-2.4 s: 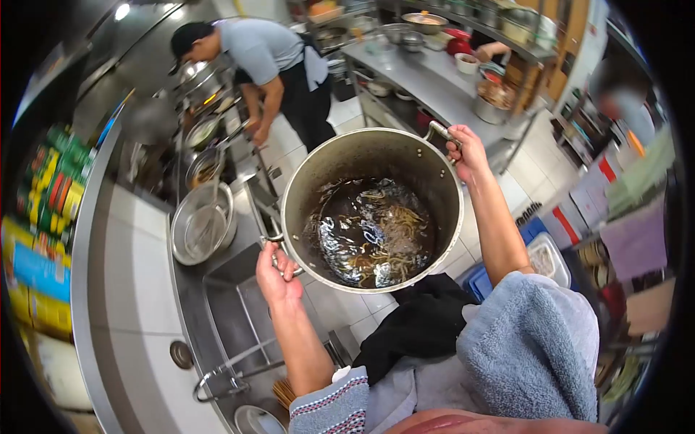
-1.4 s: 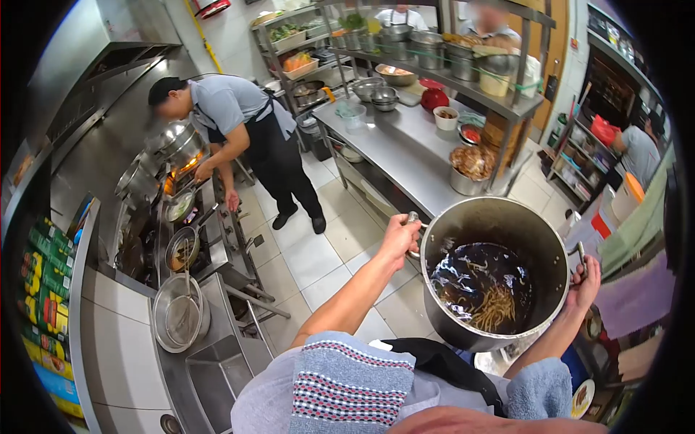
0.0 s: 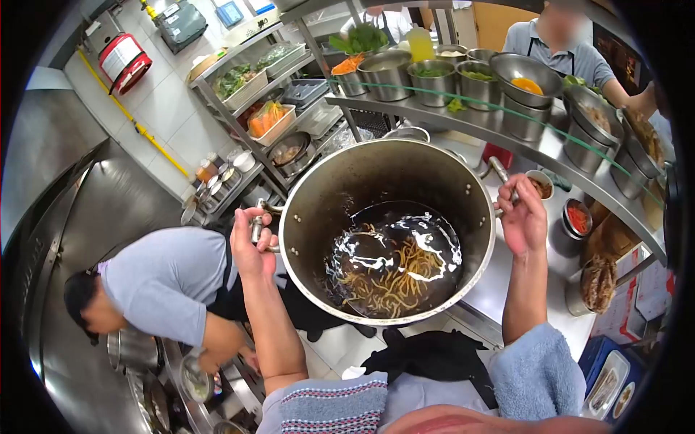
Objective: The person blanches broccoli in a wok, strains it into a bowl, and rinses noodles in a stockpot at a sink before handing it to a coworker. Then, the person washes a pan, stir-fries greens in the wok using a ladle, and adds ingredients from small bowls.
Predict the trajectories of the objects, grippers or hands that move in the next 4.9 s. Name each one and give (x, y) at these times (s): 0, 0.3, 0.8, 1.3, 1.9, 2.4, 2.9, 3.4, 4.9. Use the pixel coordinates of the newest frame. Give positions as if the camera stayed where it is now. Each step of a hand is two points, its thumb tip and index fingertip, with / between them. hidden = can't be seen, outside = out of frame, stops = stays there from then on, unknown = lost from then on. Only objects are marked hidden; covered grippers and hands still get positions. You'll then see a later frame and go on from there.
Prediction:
large metal stockpot: (387, 231) (314, 171) (272, 128) (264, 123) (303, 98) (334, 77) (351, 66) (372, 62) hidden
left hand: (234, 215)/(258, 215) (212, 164)/(224, 166) (202, 129)/(206, 131) (222, 124)/(230, 125) (272, 97)/(274, 97) (308, 70)/(309, 73) (325, 60)/(325, 65) (341, 58)/(341, 62) (392, 114)/(395, 116)
right hand: (526, 186)/(517, 188) (425, 129)/(421, 130) (319, 108)/(320, 110) (315, 106)/(315, 107) (353, 76)/(356, 78) (382, 66)/(383, 68) (396, 51)/(398, 54) (407, 50)/(409, 54) (349, 171)/(355, 177)

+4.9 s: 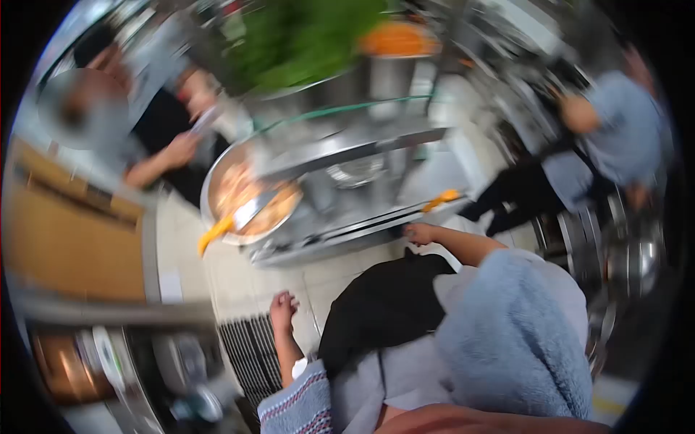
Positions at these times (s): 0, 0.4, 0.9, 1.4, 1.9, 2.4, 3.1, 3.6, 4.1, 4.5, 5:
black-handled frying pan: hidden hidden hidden (535, 77) (535, 77) (535, 77) (535, 77) (535, 77) (548, 85) (501, 19) (460, 8)
left hand: (291, 293)/(289, 289) (367, 277)/(365, 271) (353, 285)/(358, 280) (365, 256)/(368, 253) (405, 213)/(406, 212) (458, 106)/(447, 92) (434, 131)/(427, 130) (430, 109)/(425, 110) (383, 118)/(381, 118) (420, 87)/(418, 87) (361, 105)/(359, 107)
right hand: (413, 243)/(408, 238) (468, 249)/(467, 245) (480, 264)/(479, 261) (481, 247)/(479, 243) (503, 276)/(502, 275) (510, 255)/(508, 253) (520, 225)/(518, 222) (508, 103)/(499, 104) (542, 134)/(545, 134) (524, 60)/(526, 62) (460, 36)/(463, 37)

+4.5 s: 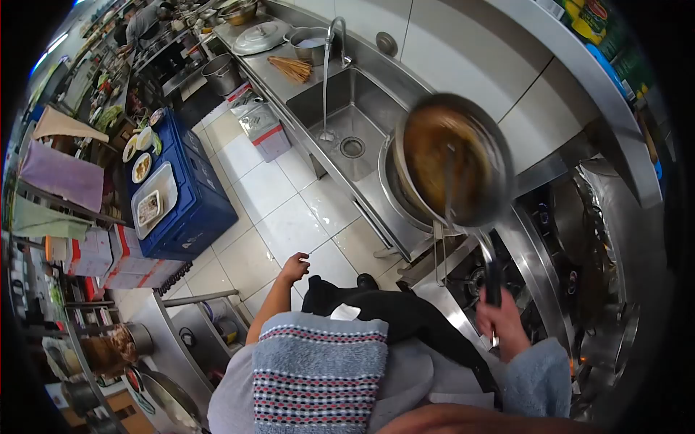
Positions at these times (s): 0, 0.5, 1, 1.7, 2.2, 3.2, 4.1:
black-handled frying pan: (453, 163) (344, 109) (350, 127) hidden hidden hidden hidden
left hand: (306, 267)/(305, 259) (245, 296)/(245, 290) (216, 251)/(218, 245) (224, 210)/(225, 208) (178, 194)/(179, 193) (157, 84)/(160, 81) (196, 51)/(199, 52)
right hand: (477, 311)/(482, 304) (354, 176)/(358, 182) (384, 189)/(388, 191) (248, 94)/(246, 95) (291, 134)/(292, 136) (238, 92)/(238, 94) (216, 63)/(217, 65)

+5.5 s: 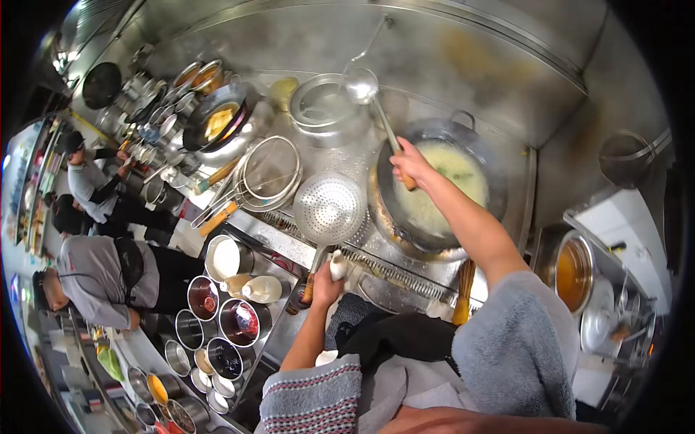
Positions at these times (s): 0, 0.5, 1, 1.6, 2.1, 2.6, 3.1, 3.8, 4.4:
long metal ladle with wooden handle: (382, 119) (355, 117) (485, 161) (485, 240) (502, 255) (520, 237) (509, 233) (511, 234) (511, 182)
white cloth: (338, 266) (319, 318) (320, 269) (380, 265) (396, 234) (417, 279) (397, 297) (373, 296) (358, 285)
large black wok: (442, 182) (442, 182) (442, 182) (442, 182) (430, 179) (440, 208) (423, 216) (415, 222) (407, 203)
left hand: (341, 278)/(336, 260) (327, 323)/(327, 311) (329, 273)/(332, 263) (378, 251)/(384, 254) (397, 219)/(396, 219) (413, 260)/(415, 258) (403, 276)/(405, 274) (396, 276)/(397, 280) (386, 268)/(390, 278)
right hand: (391, 160)/(392, 142) (364, 120)/(365, 123) (498, 181)/(501, 173) (472, 270)/(480, 253) (484, 313)/(496, 285) (526, 306)/(530, 275) (531, 300)/(534, 271) (547, 325)/(548, 291) (608, 294)/(583, 250)

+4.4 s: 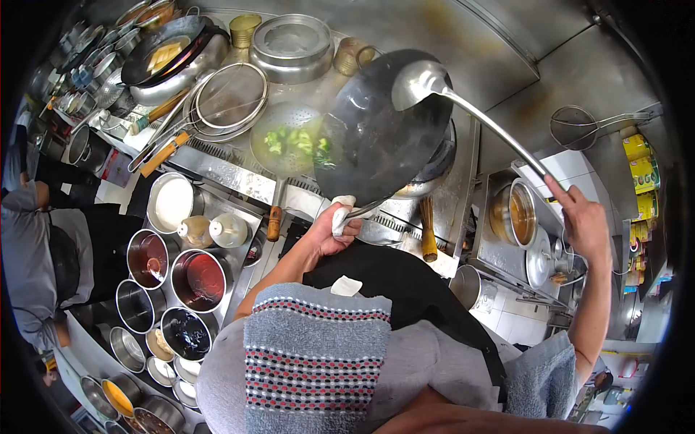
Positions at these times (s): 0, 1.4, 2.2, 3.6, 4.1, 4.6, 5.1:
long metal ladle with wooden handle: (483, 119) (506, 235) (525, 231) (285, 212) (157, 316) (155, 336) (310, 176)
white cloth: (342, 214) (330, 157) (290, 199) (290, 353) (295, 357) (310, 360) (269, 350)
large black wok: (382, 130) (410, 108) (412, 125) stops
left hand: (348, 205)/(352, 215) (335, 140)/(338, 154) (289, 215)/(287, 194) (305, 364)/(295, 354) (299, 356)/(287, 351) (315, 359)/(305, 354) (275, 352)/(269, 341)
right hand: (573, 216)/(552, 177) (488, 268)/(498, 259) (503, 262)/(520, 247) (365, 259)/(337, 239) (209, 316)/(179, 297) (187, 326)/(170, 323) (394, 241)/(360, 198)

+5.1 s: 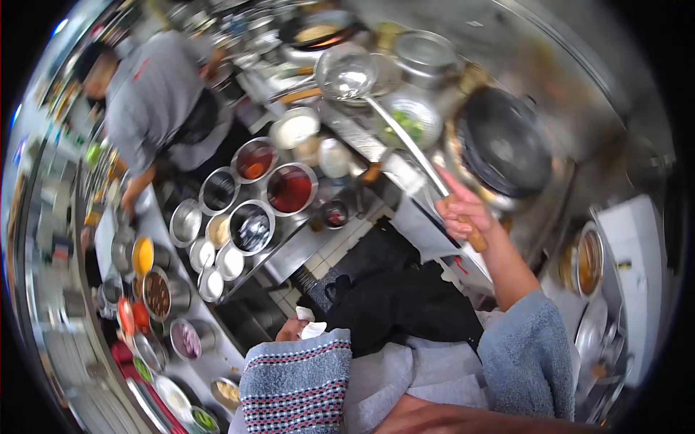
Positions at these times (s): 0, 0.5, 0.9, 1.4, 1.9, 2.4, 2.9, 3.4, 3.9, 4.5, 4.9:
long metal ladle with wooden handle: (400, 135) (509, 156) (467, 138) (331, 139) (339, 145) (340, 151) (325, 134) (496, 152) (501, 172) (497, 167) (495, 178)
white cloth: (304, 315) (332, 222) (249, 212) (288, 166) (300, 164) (291, 179) (303, 239) (334, 157) (342, 153) (350, 173) (349, 185)
perforated metal strainer with wooden handle: (409, 122) (409, 122) (409, 122) (409, 122) (409, 122) (409, 122) (409, 122) (409, 122) (409, 122) (390, 115) (403, 116)
left hand: (308, 318)/(309, 307) (339, 223)/(341, 219) (249, 205)/(253, 204) (287, 156)/(292, 160) (298, 155)/(300, 162) (290, 170)/(295, 171) (306, 234)/(311, 233) (355, 173)/(342, 148) (349, 147)/(345, 154) (348, 167)/(360, 176) (353, 189)/(355, 185)
right hand: (455, 209)/(437, 169) (513, 197)/(518, 172) (479, 214)/(486, 178) (389, 164)/(359, 141) (404, 176)/(369, 151) (382, 187)/(371, 164) (361, 175)/(350, 149) (505, 212)/(508, 178) (502, 228)/(509, 199) (491, 208)/(500, 193) (476, 216)/(494, 202)

